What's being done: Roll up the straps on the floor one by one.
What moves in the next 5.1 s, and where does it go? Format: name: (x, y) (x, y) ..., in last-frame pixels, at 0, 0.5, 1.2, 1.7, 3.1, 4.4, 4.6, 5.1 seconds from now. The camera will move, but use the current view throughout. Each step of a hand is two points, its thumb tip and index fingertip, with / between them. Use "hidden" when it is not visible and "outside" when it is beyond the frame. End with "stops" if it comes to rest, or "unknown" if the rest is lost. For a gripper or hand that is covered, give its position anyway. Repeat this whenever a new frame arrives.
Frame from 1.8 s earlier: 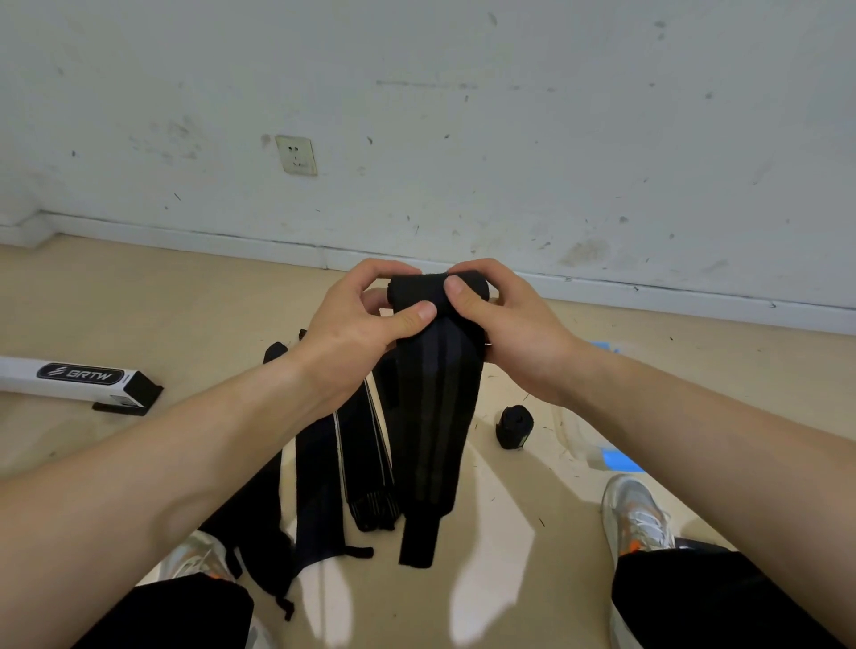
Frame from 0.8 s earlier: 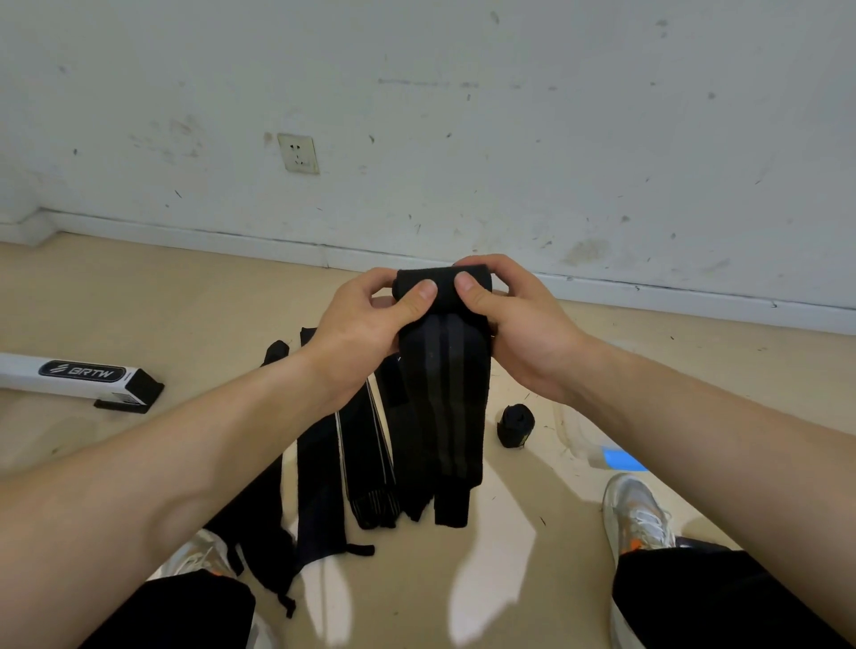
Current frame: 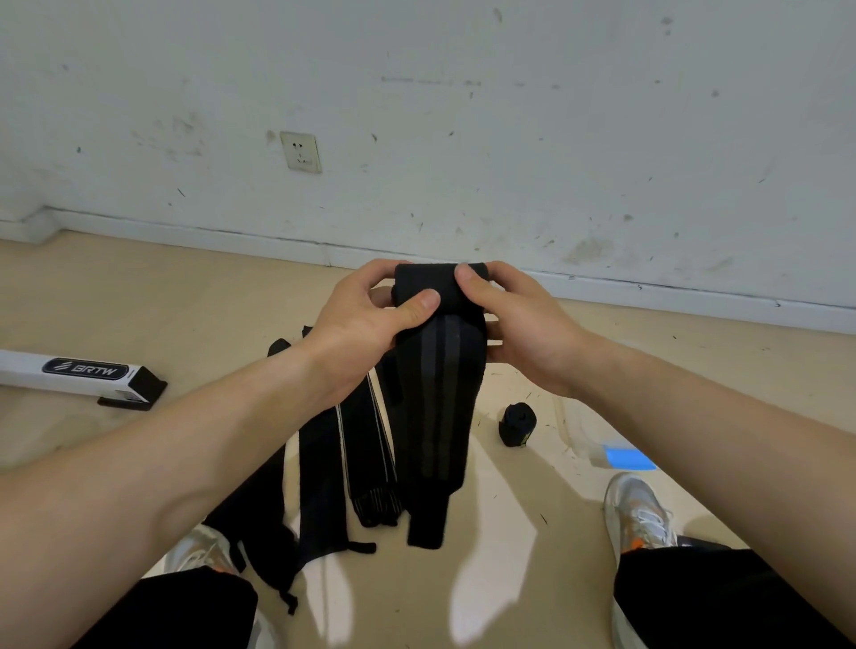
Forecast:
left hand: (435, 297)/(424, 277) (434, 297)/(427, 280) (437, 290)/(425, 273) (435, 277)/(426, 275) (437, 282)/(428, 280) (445, 292)/(433, 285) (445, 281)/(442, 285) (450, 299)/(445, 299)
right hand: (454, 272)/(448, 283) (455, 267)/(447, 276) (462, 266)/(449, 280) (454, 265)/(436, 272) (450, 271)/(434, 293) (470, 258)/(443, 279) (467, 270)/(446, 278) (461, 262)/(432, 293)

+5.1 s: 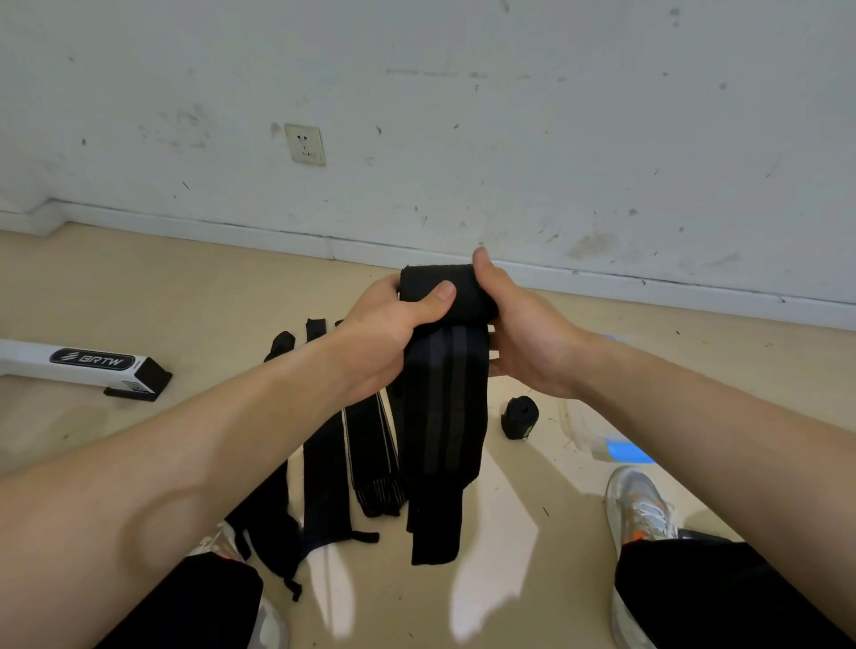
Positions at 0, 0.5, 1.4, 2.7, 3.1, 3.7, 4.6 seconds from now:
black strap with gray stripes: (445, 367) (450, 362) (447, 350) (479, 367) (511, 358) (509, 332) (525, 353)
left hand: (456, 289)/(450, 290) (455, 281)/(447, 299) (452, 279)/(431, 279) (473, 287)/(475, 300) (501, 318)/(485, 279) (491, 326)/(485, 285) (513, 332)/(506, 313)
right hand: (468, 252)/(438, 284) (458, 277)/(457, 263) (480, 253)/(448, 283) (498, 304)/(494, 271) (533, 272)/(508, 275) (521, 336)/(518, 298) (544, 346)/(549, 314)

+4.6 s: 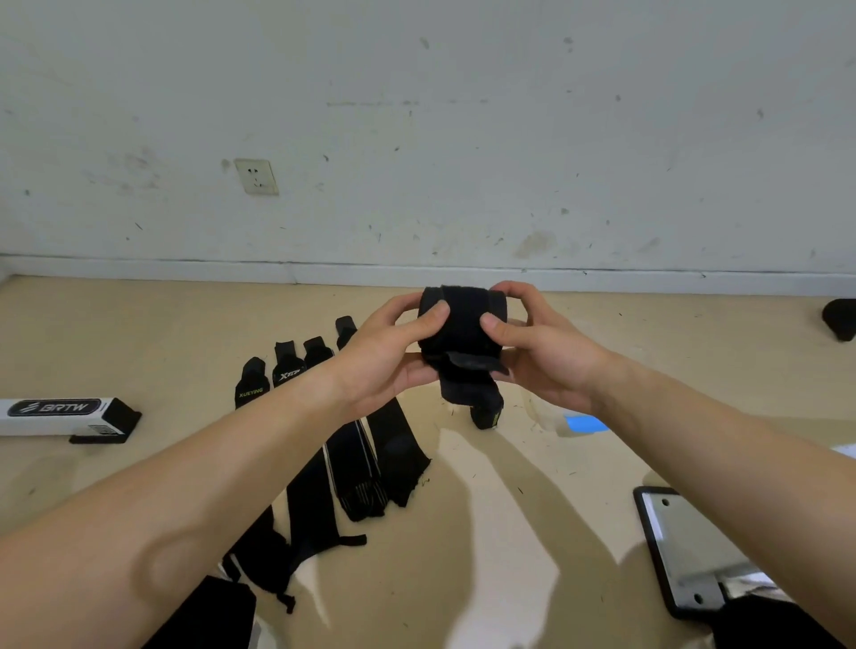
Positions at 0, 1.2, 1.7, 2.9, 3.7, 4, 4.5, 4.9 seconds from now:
black strap with gray stripes: (464, 332) (492, 349) (500, 337) (482, 348) (493, 366) (496, 372) (494, 394) (487, 411)
left hand: (449, 312)/(446, 302) (477, 341)/(475, 307) (430, 353)/(451, 313) (477, 345)/(453, 308) (496, 359)/(486, 320) (506, 347)/(496, 333) (498, 355)/(493, 361) (474, 367)/(483, 377)
right hand: (478, 323)/(482, 297) (518, 312)/(485, 325) (527, 307)/(502, 320) (494, 326)/(483, 339) (504, 325)/(495, 353) (505, 326)/(484, 352) (498, 344)/(475, 378) (486, 382)/(481, 367)

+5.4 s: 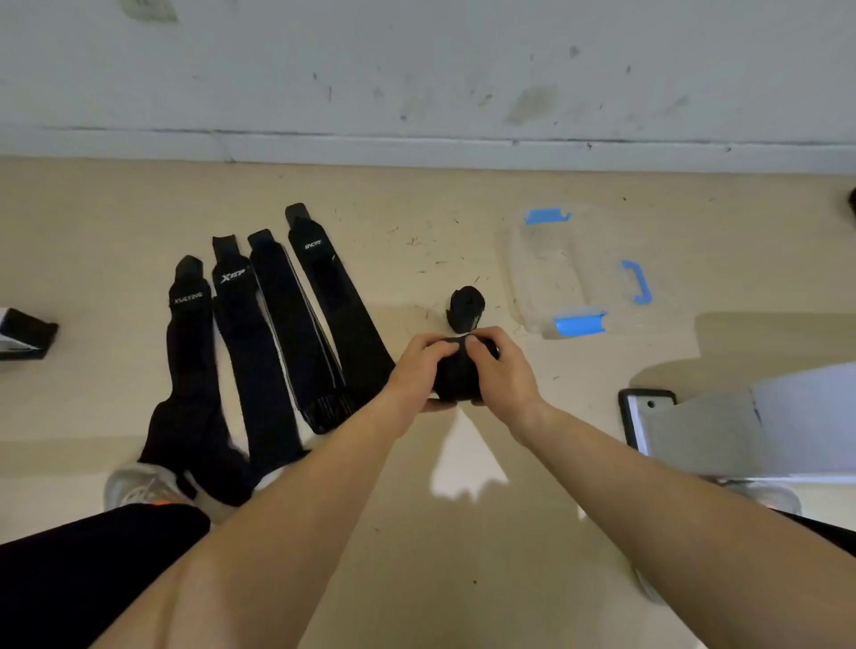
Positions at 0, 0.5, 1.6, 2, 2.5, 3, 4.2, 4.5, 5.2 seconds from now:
black strap with gray stripes: (460, 369) (483, 354) (498, 347) stops
black strap with small white logo: (338, 302) (338, 302) (338, 302) (331, 298) (362, 303) (385, 275) (520, 236) (580, 306) (516, 228)
left hand: (450, 340)/(449, 342) (456, 341)/(445, 349) (350, 378)/(341, 364) (372, 375)/(357, 363) (383, 383)/(374, 321) (372, 258)/(378, 243) (435, 134)/(492, 139) (523, 176)/(534, 128) (466, 151)/(476, 95)
right hand: (470, 338)/(463, 338) (462, 354)/(492, 328) (405, 378)/(407, 359) (383, 361)/(397, 359) (395, 331)/(389, 330) (448, 243)/(411, 236) (529, 159)/(535, 204) (571, 114)/(568, 162) (521, 151)/(495, 104)

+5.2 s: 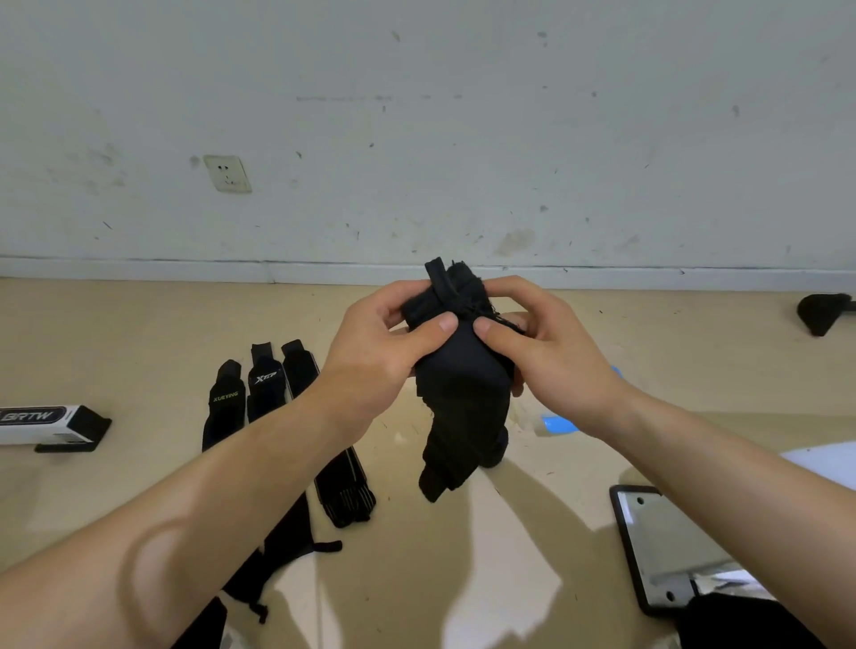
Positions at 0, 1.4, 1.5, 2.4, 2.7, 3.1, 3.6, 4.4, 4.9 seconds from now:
black strap with small white logo: (463, 372) (464, 412) (464, 431) (455, 413) (463, 429) (461, 411) (463, 414) (470, 406) (466, 404)
left hand: (445, 319)/(450, 289) (458, 348)/(447, 325) (456, 353)/(451, 328) (458, 359)/(456, 343) (455, 358)/(454, 354) (449, 363)/(451, 340) (446, 341)/(461, 352) (452, 364)/(447, 348) (456, 366)/(455, 347)
right hand: (477, 318)/(460, 295) (479, 339)/(476, 324) (481, 348)/(476, 336) (470, 349)/(463, 342) (478, 356)/(472, 345) (472, 350)/(472, 344) (474, 362)/(476, 339) (472, 353)/(467, 337) (472, 345)/(473, 335)

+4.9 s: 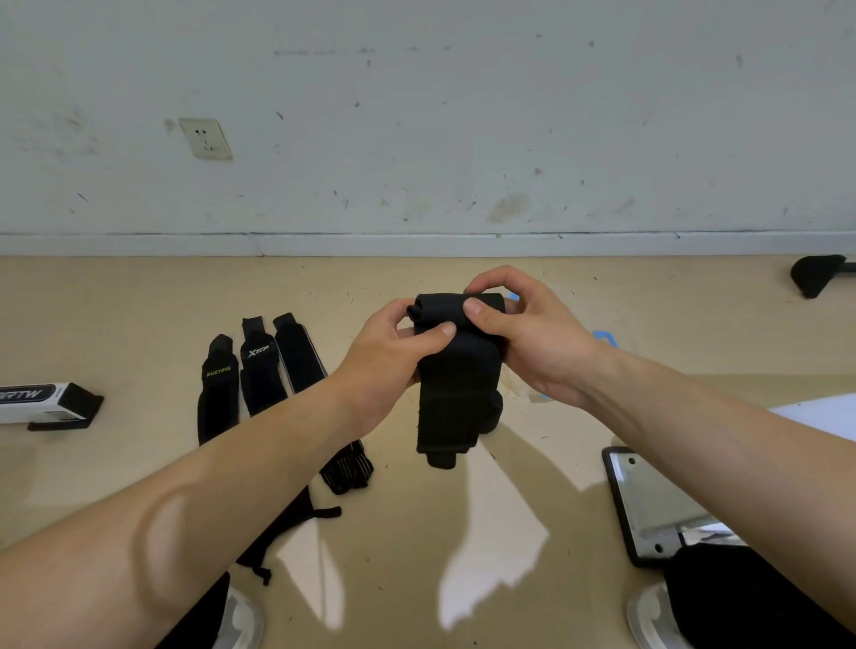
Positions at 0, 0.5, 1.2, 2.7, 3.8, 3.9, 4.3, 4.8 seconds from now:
left hand: (449, 328)/(447, 309) (442, 308)/(441, 292) (448, 325)/(444, 299) (447, 317)/(435, 301) (443, 312)/(439, 307) (446, 317)/(439, 303) (447, 308)/(452, 315) (455, 328)/(441, 302)
right hand: (465, 306)/(465, 295) (462, 298)/(456, 300) (456, 296)/(457, 300) (461, 304)/(458, 312) (455, 315)/(453, 301) (459, 299)/(451, 313) (461, 315)/(458, 304) (463, 305)/(458, 306)

